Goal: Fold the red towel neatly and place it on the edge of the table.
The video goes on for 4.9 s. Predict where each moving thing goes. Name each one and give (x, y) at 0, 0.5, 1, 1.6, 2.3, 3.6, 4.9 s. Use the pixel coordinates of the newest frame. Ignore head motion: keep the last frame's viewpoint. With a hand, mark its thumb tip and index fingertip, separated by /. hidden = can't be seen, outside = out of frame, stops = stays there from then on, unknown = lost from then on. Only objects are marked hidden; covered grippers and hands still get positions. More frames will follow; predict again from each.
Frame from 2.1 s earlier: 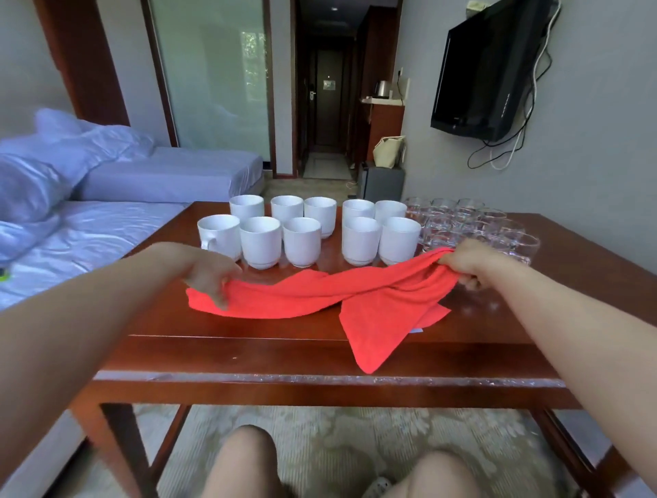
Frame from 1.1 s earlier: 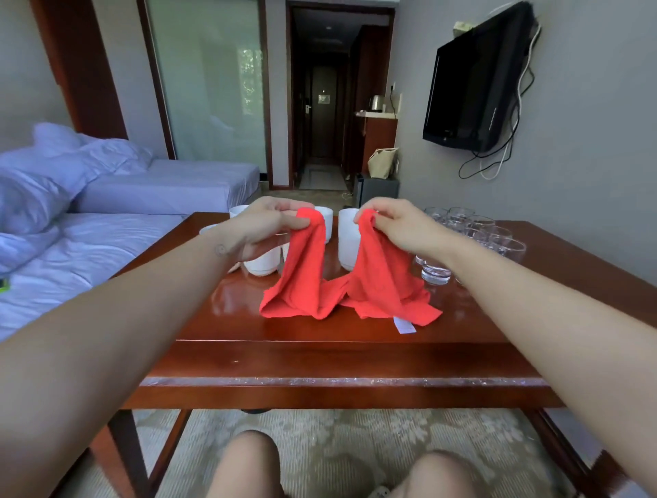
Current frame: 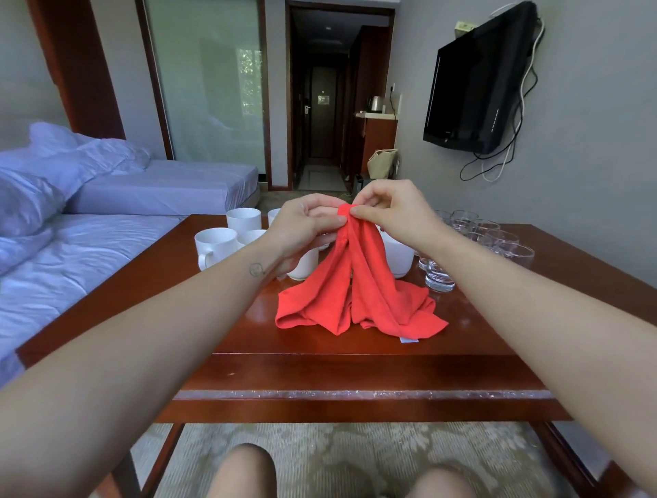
red towel: (356, 281) (356, 278) (367, 246) (382, 212) (379, 217) (361, 181) (365, 178)
left hand: (345, 223)/(348, 209) (352, 227)/(337, 203) (369, 189)/(347, 200) (325, 223)/(306, 230) (276, 226)/(263, 232) (262, 73)/(257, 67) (259, 71)/(254, 65)
right hand: (350, 211)/(355, 209) (349, 201)/(350, 210) (349, 112)/(354, 126) (416, 41)/(413, 54) (452, 71)/(453, 79) (511, 59)/(514, 65) (504, 71)/(507, 76)

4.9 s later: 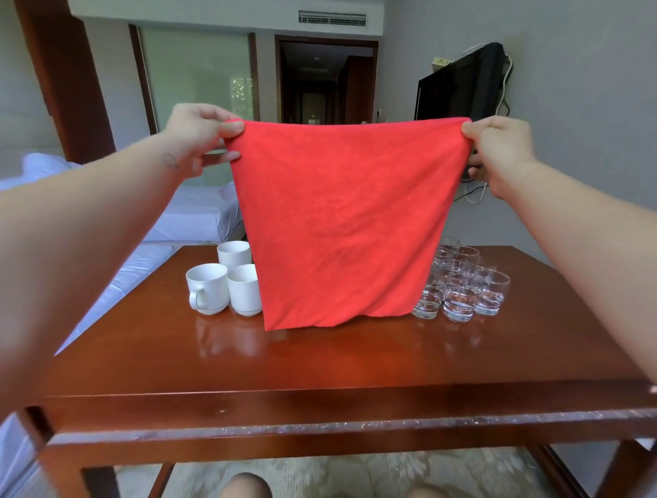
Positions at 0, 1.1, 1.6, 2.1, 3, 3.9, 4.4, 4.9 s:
red towel: (344, 221) (345, 361) (345, 372) (342, 369) (343, 360) (350, 327) (347, 349) (347, 357)
left hand: (244, 130)/(240, 126) (246, 315)/(242, 316) (258, 337)/(260, 342) (265, 325)/(264, 327) (275, 314)/(273, 316) (265, 274)/(253, 277) (276, 308)/(268, 311) (279, 306)/(269, 302)
right hand: (463, 127)/(464, 132) (442, 308)/(447, 313) (425, 333)/(420, 337) (421, 329)/(422, 327) (413, 326)/(414, 321) (431, 277)/(441, 262) (410, 308)/(418, 299) (409, 308)/(411, 295)

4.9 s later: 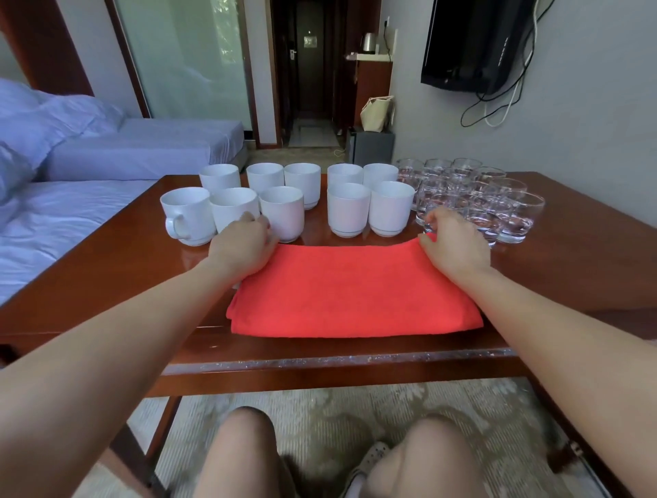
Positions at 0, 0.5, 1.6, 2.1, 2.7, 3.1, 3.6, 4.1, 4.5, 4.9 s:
red towel: (352, 290) (356, 289) (353, 288) (333, 274) (340, 235) (340, 236) (346, 212) (361, 206) (390, 204) (501, 212)
left hand: (273, 235)/(262, 231) (313, 278)/(307, 249) (338, 264)/(327, 251) (328, 229)/(324, 238) (302, 166)/(306, 174) (304, 178)/(308, 175) (295, 169)/(279, 148) (308, 159)/(303, 157) (343, 140)/(334, 145) (465, 134)/(455, 135)
right hand: (425, 235)/(428, 221) (405, 269)/(405, 249) (368, 351)/(359, 295) (394, 281)/(384, 266) (418, 189)/(414, 213) (431, 162)/(397, 192) (391, 162)/(393, 162) (419, 151)/(418, 142) (453, 167)/(455, 136) (595, 219)/(601, 156)

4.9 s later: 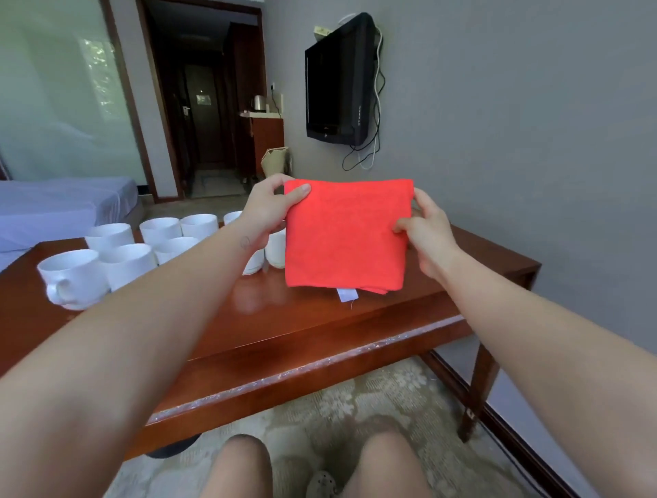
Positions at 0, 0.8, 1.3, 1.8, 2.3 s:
red towel: (347, 235) (467, 261) (468, 268) (475, 259) (475, 259)
left hand: (309, 184)/(304, 185) (436, 217)/(436, 215) (439, 231)/(436, 236) (448, 228)/(441, 231) (474, 233)/(459, 230)
right hand: (397, 232)/(390, 192) (516, 263)/(513, 232) (504, 252)/(511, 245) (508, 245)/(512, 239) (494, 239)/(497, 230)

